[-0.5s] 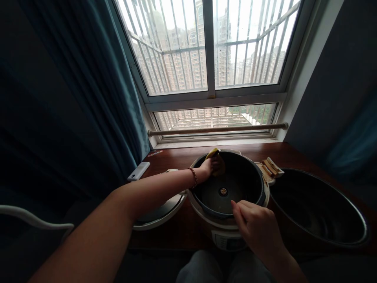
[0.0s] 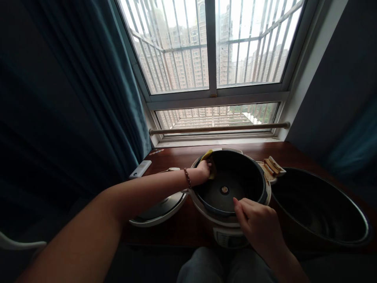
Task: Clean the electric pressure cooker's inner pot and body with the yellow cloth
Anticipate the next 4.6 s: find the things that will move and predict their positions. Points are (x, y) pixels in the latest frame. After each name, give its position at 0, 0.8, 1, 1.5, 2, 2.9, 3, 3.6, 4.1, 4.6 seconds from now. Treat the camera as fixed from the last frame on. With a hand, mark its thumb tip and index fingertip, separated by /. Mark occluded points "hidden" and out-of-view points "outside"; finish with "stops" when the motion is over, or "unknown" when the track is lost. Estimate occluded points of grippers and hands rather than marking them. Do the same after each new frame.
yellow and dark grey cloth: (209, 164) (225, 208) (229, 206) (216, 203) (244, 191) (239, 188) (245, 197) (226, 202) (214, 201) (218, 203)
left hand: (219, 161)/(219, 162) (219, 206)/(226, 219) (226, 198)/(223, 206) (204, 201)/(210, 196) (208, 212)/(216, 199) (209, 210)/(216, 203) (208, 209)/(216, 203) (208, 209)/(216, 205) (218, 180)/(224, 183) (222, 204)/(220, 210)
right hand: (235, 201)/(242, 219) (235, 199)/(239, 215) (228, 184)/(234, 200) (201, 195)/(210, 208) (245, 193)/(249, 190) (239, 192)/(237, 193) (242, 202)/(241, 202) (233, 209)/(234, 212) (216, 199)/(216, 203) (245, 203)/(237, 204)

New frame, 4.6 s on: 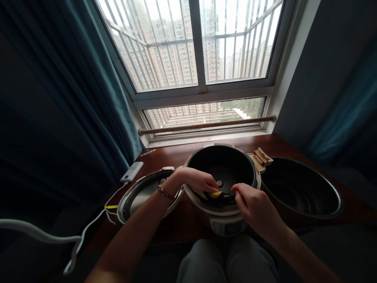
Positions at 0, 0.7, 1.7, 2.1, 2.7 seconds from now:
yellow and dark grey cloth: (213, 196) (219, 165) (218, 187) (217, 166) (204, 190)
left hand: (217, 196)/(215, 201) (218, 173)/(223, 165) (214, 198)/(214, 195) (218, 174)/(218, 171) (205, 192)/(205, 191)
right hand: (237, 193)/(231, 194) (238, 199)/(234, 203) stops

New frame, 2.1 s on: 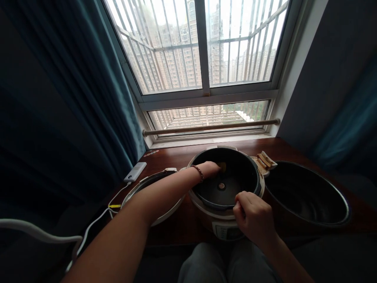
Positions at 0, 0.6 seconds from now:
yellow and dark grey cloth: (220, 168) (206, 192)
left hand: (221, 176)/(220, 173) (208, 194)/(207, 193)

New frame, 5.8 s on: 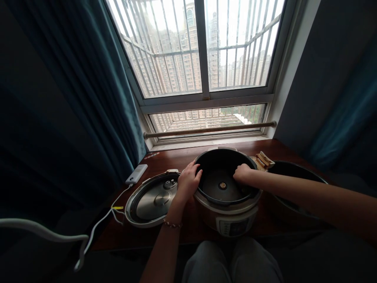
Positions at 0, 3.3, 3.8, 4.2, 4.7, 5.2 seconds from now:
yellow and dark grey cloth: hidden (220, 178) (216, 171) (214, 165) (210, 157) (205, 184)
left hand: (201, 170)/(201, 165) (222, 179)/(224, 180) unknown
right hand: (236, 184)/(237, 184) (239, 192)/(245, 205) stops

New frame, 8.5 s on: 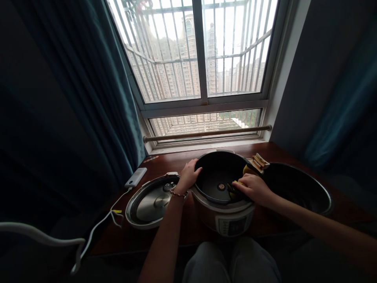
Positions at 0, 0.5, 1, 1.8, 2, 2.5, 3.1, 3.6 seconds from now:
yellow and dark grey cloth: (242, 181) (231, 195) (216, 191) (199, 180) (198, 174) (210, 158) (203, 165) (201, 169)
left hand: (201, 168)/(200, 160) (194, 161)/(194, 155) (217, 194)/(217, 177) (194, 183)/(201, 178) (193, 177)/(201, 173) (205, 158)/(213, 153) (196, 168)/(202, 162) (194, 172)/(201, 165)
right hand: (233, 183)/(242, 193) (214, 195)/(216, 200) (206, 191)/(200, 192) (243, 185)/(238, 184) stops

